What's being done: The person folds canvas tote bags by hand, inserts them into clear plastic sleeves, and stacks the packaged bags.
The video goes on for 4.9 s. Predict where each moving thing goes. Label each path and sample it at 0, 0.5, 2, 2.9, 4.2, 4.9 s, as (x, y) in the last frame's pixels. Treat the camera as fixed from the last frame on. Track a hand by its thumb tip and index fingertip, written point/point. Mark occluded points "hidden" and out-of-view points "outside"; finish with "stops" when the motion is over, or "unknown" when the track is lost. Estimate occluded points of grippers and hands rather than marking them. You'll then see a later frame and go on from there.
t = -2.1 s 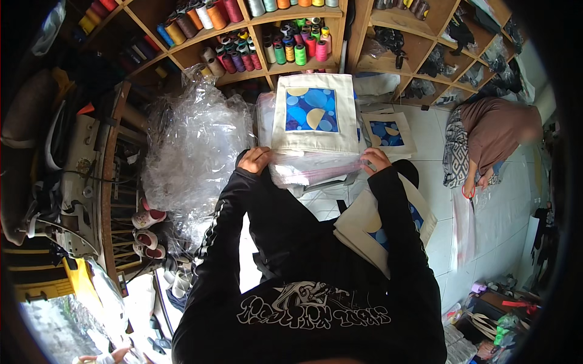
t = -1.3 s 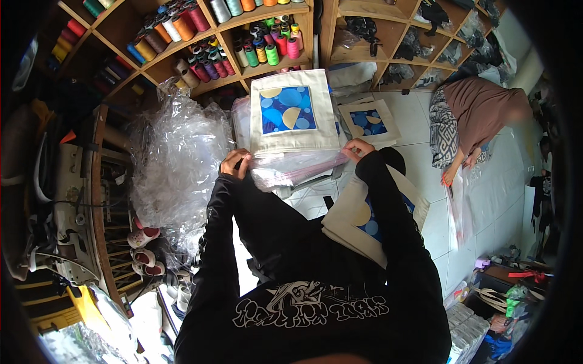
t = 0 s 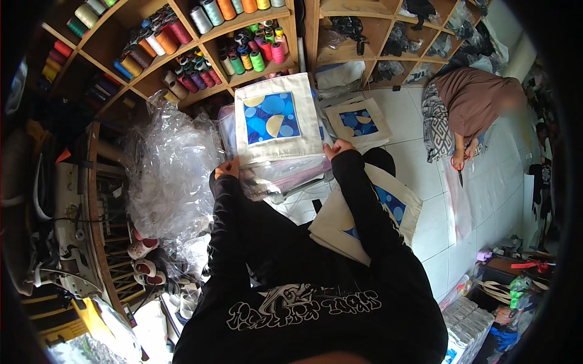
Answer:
canvas tote bag packaged in clear sleeve: (277, 121) (277, 121) (279, 119) (346, 83) (407, 246) (407, 246)
left hand: (239, 158)/(235, 167) (246, 159)/(240, 145) (267, 149)/(246, 134) (288, 140)/(306, 123) (332, 222)/(326, 185) (335, 224)/(320, 188)
right hand: (326, 147)/(334, 153) (306, 157)/(307, 137) (298, 162)/(302, 139) (350, 124)/(338, 103) (379, 257)/(385, 265) (329, 195)/(338, 184)

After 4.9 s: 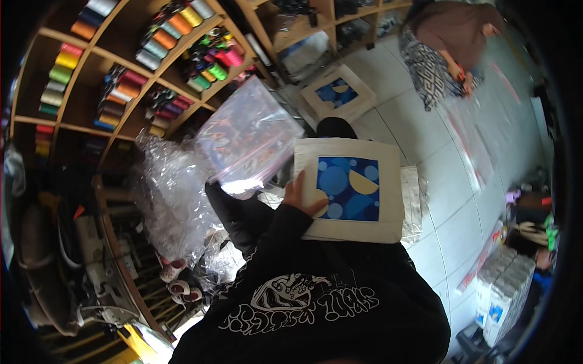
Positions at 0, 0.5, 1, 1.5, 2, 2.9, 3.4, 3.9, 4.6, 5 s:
clear plastic sleeve: (248, 134) (248, 134) (248, 134) (247, 132) (246, 133) (243, 132) (239, 133) (220, 129) (235, 133) (238, 130)
canvas tote bag with blue circle print: (348, 188) (340, 192) (318, 198) (269, 223) stops
left hand: (322, 203)/(297, 172) (319, 203)/(291, 172) (306, 204)/(282, 175) (256, 148)/(249, 138) (241, 137)/(241, 136) (251, 142)/(246, 134) (220, 129)/(221, 126) (181, 156)/(170, 154) (202, 142)/(202, 140) (201, 141)/(199, 140)
right hand: (329, 173)/(334, 159) (328, 147)/(335, 136) (413, 171)/(406, 167) (389, 184)/(393, 168) (329, 163)/(323, 146) (253, 134)/(256, 138) (228, 130)/(231, 126) (218, 77)/(217, 78) (220, 167)/(215, 163) (234, 140)/(225, 128)

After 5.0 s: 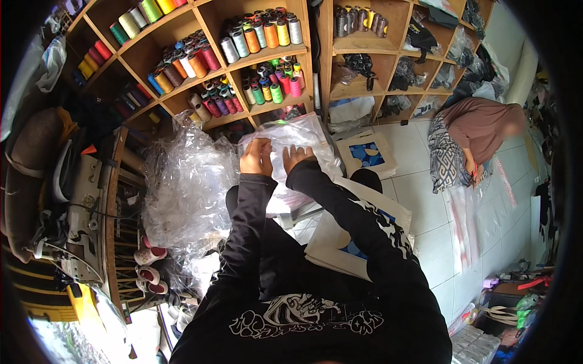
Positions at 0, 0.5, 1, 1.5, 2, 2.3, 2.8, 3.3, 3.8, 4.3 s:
clear plastic sleeve: (290, 153) (284, 150) (279, 156) (285, 150) (279, 156) (276, 154) (282, 152) (304, 151) (286, 148) (281, 156)
left hand: (266, 146)/(265, 144) (276, 164)/(278, 161) (274, 176)/(252, 161) (279, 193)/(259, 170) (253, 168)/(217, 156) (217, 149)/(224, 134) (272, 189)/(205, 159) (283, 200)/(259, 168) (221, 132)/(231, 126) (208, 126)/(217, 118)
right hand: (286, 160)/(283, 146) (278, 141)/(283, 136) (283, 149)/(282, 144) (280, 130)/(307, 106) (266, 160)/(281, 111) (259, 165)/(252, 131) (261, 145)/(280, 99) (274, 116)/(321, 78) (252, 177)/(270, 113) (261, 176)/(264, 122)

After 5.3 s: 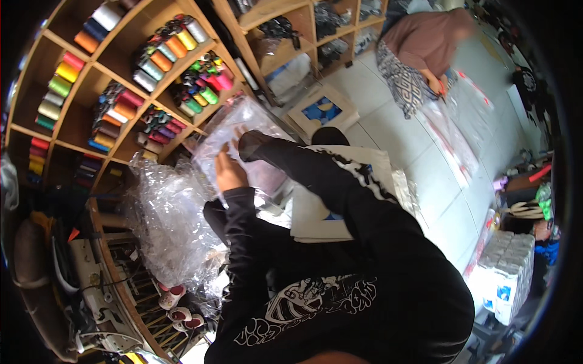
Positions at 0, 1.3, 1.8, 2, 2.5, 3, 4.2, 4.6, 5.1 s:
canvas tote bag with blue circle print: (335, 200) (340, 195) (320, 185) (336, 219) (328, 203) (354, 205) (359, 190) (351, 216) (349, 224)
left hand: (239, 153)/(236, 140) (216, 163)/(215, 159) (220, 161)/(218, 157) (221, 164)/(219, 160) (221, 164)/(220, 160) (221, 166)/(221, 160) (220, 165)/(219, 161) (219, 168)/(219, 164) (234, 175)/(230, 168)
right hand: (245, 150)/(243, 136) (373, 181)/(369, 166) (392, 204)/(382, 200) (382, 241)/(371, 238) (364, 226)/(353, 208) (357, 191)/(371, 178) (369, 224)/(356, 213) (341, 264)/(330, 250) (373, 221)/(388, 188)

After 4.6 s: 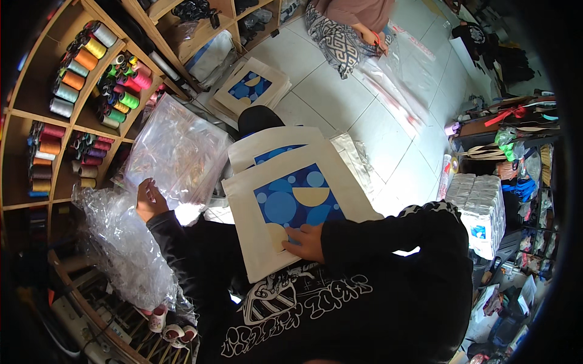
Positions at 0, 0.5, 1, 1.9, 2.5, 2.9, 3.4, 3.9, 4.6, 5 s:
canvas tote bag with blue circle print: (299, 205) (301, 213) (304, 212) (303, 213) (304, 219) (269, 178) (229, 211) (223, 257) (296, 137) (278, 167)
left hand: (150, 184)/(149, 180) (167, 187)/(161, 180) (185, 186)/(170, 173) (227, 218)/(193, 195) (269, 279)/(258, 242) (237, 279)/(229, 241) (209, 260)/(215, 219) (213, 240)/(195, 204) (205, 200)/(173, 186) (186, 172)/(173, 169)
right hand: (303, 253)/(287, 242) (325, 199)/(333, 159) (328, 196)/(333, 148) (310, 190)/(299, 147) (315, 187)/(313, 162) (329, 172)/(314, 149) (271, 184)/(258, 186) (243, 253)/(232, 229) (310, 154)/(317, 117) (310, 179)/(302, 143)

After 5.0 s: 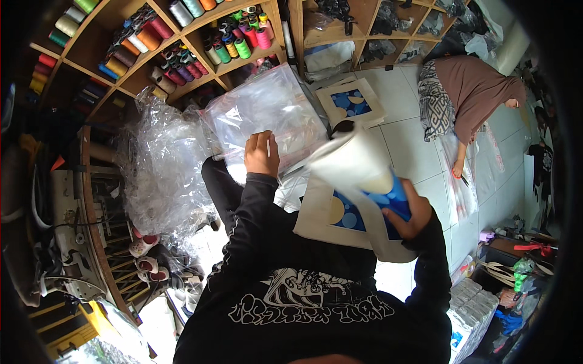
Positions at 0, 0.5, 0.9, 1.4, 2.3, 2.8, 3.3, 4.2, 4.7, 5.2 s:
clear plastic sleeve: (264, 116) (269, 115) (269, 114) (269, 119) (247, 67) (277, 102) (301, 112) (293, 122) (287, 127) (269, 132)
canvas tote bag with blue circle print: (369, 182) (333, 171) (330, 181) (320, 147) (290, 121) (303, 148) (315, 163) (315, 171) (314, 174) (306, 168)
left hand: (277, 138)/(268, 129) (274, 130)/(268, 133) (273, 128)/(265, 130) (270, 126)/(266, 123) (239, 143)/(231, 114) (287, 167)/(285, 139) (293, 195)/(286, 165) (272, 194)/(255, 181) (272, 209)/(257, 186) (278, 202)/(254, 184)
right hand: (388, 206)/(397, 175) (355, 187)/(345, 162) (359, 192)/(343, 168) (351, 171)/(346, 141) (316, 155)/(332, 134) (371, 181)/(364, 131) (356, 145)/(344, 118) (360, 131)/(350, 111) (361, 111)/(351, 105) (357, 113)/(355, 95)

